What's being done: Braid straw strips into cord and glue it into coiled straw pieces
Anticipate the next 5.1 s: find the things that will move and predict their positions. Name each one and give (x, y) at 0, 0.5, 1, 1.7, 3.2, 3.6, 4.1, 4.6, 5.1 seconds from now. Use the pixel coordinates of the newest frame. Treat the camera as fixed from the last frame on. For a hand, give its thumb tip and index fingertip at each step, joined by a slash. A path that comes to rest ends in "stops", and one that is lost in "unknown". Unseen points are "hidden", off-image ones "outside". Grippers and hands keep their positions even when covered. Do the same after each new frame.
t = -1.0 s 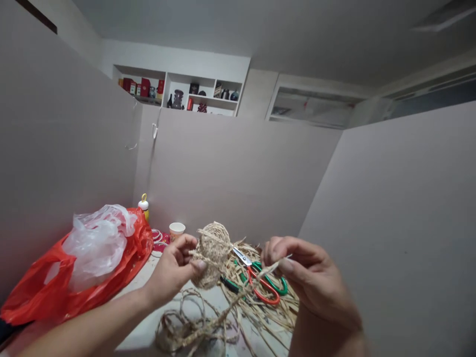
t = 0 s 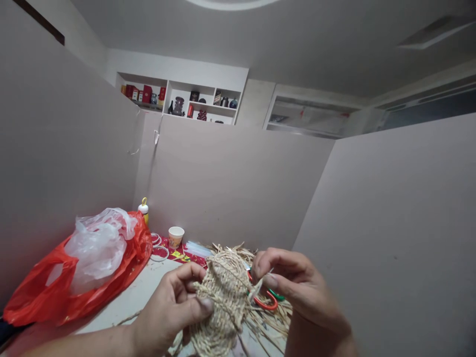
braided straw cord: (253, 293) (252, 291) (204, 330) (191, 327) (189, 326) (187, 325) (186, 327) stops
coiled oval straw piece: (221, 302) (221, 307) (203, 259) (165, 258) stops
left hand: (213, 304)/(208, 288) (215, 317)/(215, 292) (199, 269)/(197, 259) (211, 268)/(213, 276) (205, 269)/(205, 273) (207, 266)/(208, 270) (209, 269)/(206, 279) (209, 273)/(208, 281) (208, 267)/(215, 275)
right hand: (265, 280)/(260, 280) (260, 275)/(258, 277) (266, 272)/(262, 272) (222, 259)/(223, 264) (215, 265)/(220, 279) (210, 265)/(213, 268) (206, 270)/(215, 272) (209, 269)/(206, 268) (215, 260)/(218, 267)

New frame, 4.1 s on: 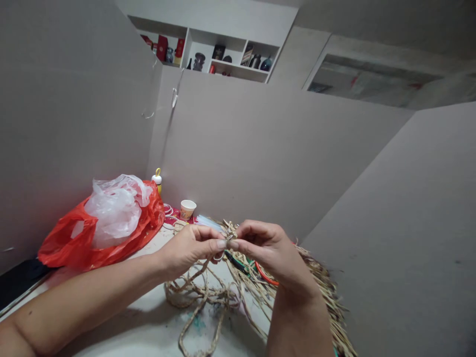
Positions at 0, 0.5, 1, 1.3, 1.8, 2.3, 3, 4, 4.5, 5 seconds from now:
left hand: (231, 244)/(226, 252) (233, 248)/(228, 255) (231, 242)/(236, 250) (232, 245)/(231, 256) (225, 249)/(227, 257) (227, 238)/(219, 252) (224, 237)/(218, 248) (218, 222)/(222, 246) (225, 240)/(230, 237) (218, 262)/(224, 252)
right hand: (228, 245)/(236, 247) (232, 244)/(228, 242) (239, 236)/(241, 243) (232, 238)/(233, 243) (228, 244)/(224, 246) (247, 226)/(238, 229) (281, 218)/(285, 242) (243, 233)/(240, 239) (240, 238)/(238, 243) (232, 230)/(229, 233)

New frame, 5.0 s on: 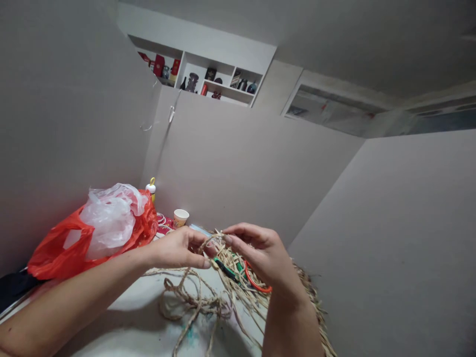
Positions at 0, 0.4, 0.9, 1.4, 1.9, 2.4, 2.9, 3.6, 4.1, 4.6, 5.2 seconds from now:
braided straw cord: (196, 302) (178, 302) (185, 291) (194, 291) (191, 289) (184, 290) (170, 294) (164, 295) (162, 292) stops
scissors with orange and green handles: (248, 272) (248, 272) (248, 272) (249, 257) (264, 263) (218, 269) (188, 268) (182, 274) (185, 273) (185, 269) (184, 269)
left hand: (214, 268)/(219, 258) (196, 234)/(197, 225) (200, 248)/(209, 235) (201, 237)/(198, 237) (203, 234)/(199, 229) (189, 225)/(185, 224) (172, 238)/(169, 233) (164, 243)/(160, 238) (162, 237)/(155, 234) (158, 239)/(154, 234) (151, 243)/(154, 237)
right hand: (226, 238)/(223, 240) (192, 233)/(201, 228) (222, 238)/(222, 239) (254, 268)/(258, 268) (271, 275)/(273, 277) (216, 290)/(218, 272) (181, 282)/(185, 286) (172, 286)/(183, 293) (178, 286)/(187, 285) (179, 278)/(192, 277) (181, 278)/(196, 278)

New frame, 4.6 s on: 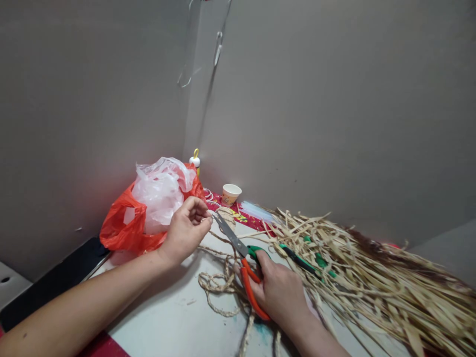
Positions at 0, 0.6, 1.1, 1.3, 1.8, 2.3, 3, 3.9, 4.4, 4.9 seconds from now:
left hand: (211, 220)/(206, 213) (203, 223)/(205, 216) (206, 220)/(203, 216) (206, 220)/(204, 217) (206, 221)/(202, 221) (206, 221)/(202, 225) (210, 222)/(201, 223) (213, 226)/(203, 228) (215, 226)/(204, 225) (212, 227)/(205, 231)

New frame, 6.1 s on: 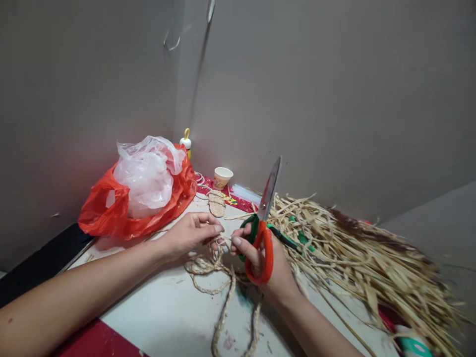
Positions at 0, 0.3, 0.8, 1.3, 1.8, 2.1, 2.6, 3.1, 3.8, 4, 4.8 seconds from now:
braided straw cord: (217, 268) (219, 274) (218, 277) (216, 276) (213, 278) (213, 277) (212, 278) (218, 276) (213, 274) stops
scissors with orange and green handles: (262, 220) (281, 213) (268, 221) (261, 223) (249, 231) (249, 230) (246, 226) (281, 214) (247, 231) (248, 232) (254, 229)
left hand: (228, 229)/(222, 232) (227, 235)/(226, 237) (229, 237)/(227, 240) (231, 252)/(228, 251) (224, 239)/(221, 237) (221, 234)/(216, 232) (213, 238)/(223, 232) (204, 217)/(208, 210) (225, 238)/(223, 233) (227, 240)/(225, 238) (221, 227)/(213, 223)
right hand: (234, 237)/(244, 233) (247, 229)/(255, 227) (236, 238)/(244, 233) (232, 238)/(240, 237) (224, 245)/(232, 244) (226, 243)/(232, 243) (222, 240)/(233, 241) (256, 220)/(264, 224) (222, 246)/(232, 237) (220, 247)/(233, 241) (230, 237)/(240, 239)

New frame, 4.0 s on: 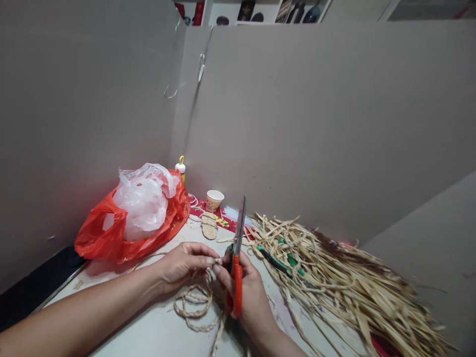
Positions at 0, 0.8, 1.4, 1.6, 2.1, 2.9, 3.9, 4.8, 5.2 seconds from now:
braided straw cord: (204, 299) (205, 298) (217, 299) (215, 300) (209, 298) (216, 286) (269, 339) outside outside
coiled oval straw piece: (209, 225) (209, 225) (209, 225) (209, 225) (205, 223) (260, 227) hidden hidden hidden
scissors with orange and green handles: (237, 255) (243, 252) (275, 243) (271, 244) (278, 247) stops
left hand: (217, 263)/(216, 260) (211, 249)/(205, 245) (200, 237)/(198, 236) (199, 237)/(200, 235) (193, 238)/(198, 233) (216, 238)/(214, 243) (293, 280)/(257, 264) (334, 309)/(287, 285) (323, 308)/(282, 280)
right hand: (211, 269)/(223, 264) (220, 259)/(230, 262) (278, 250)/(286, 256) (278, 245)/(284, 247) (206, 223)/(209, 212) (254, 215)/(230, 185) (427, 226)/(351, 230) (426, 229)/(385, 259) (418, 227)/(377, 259)

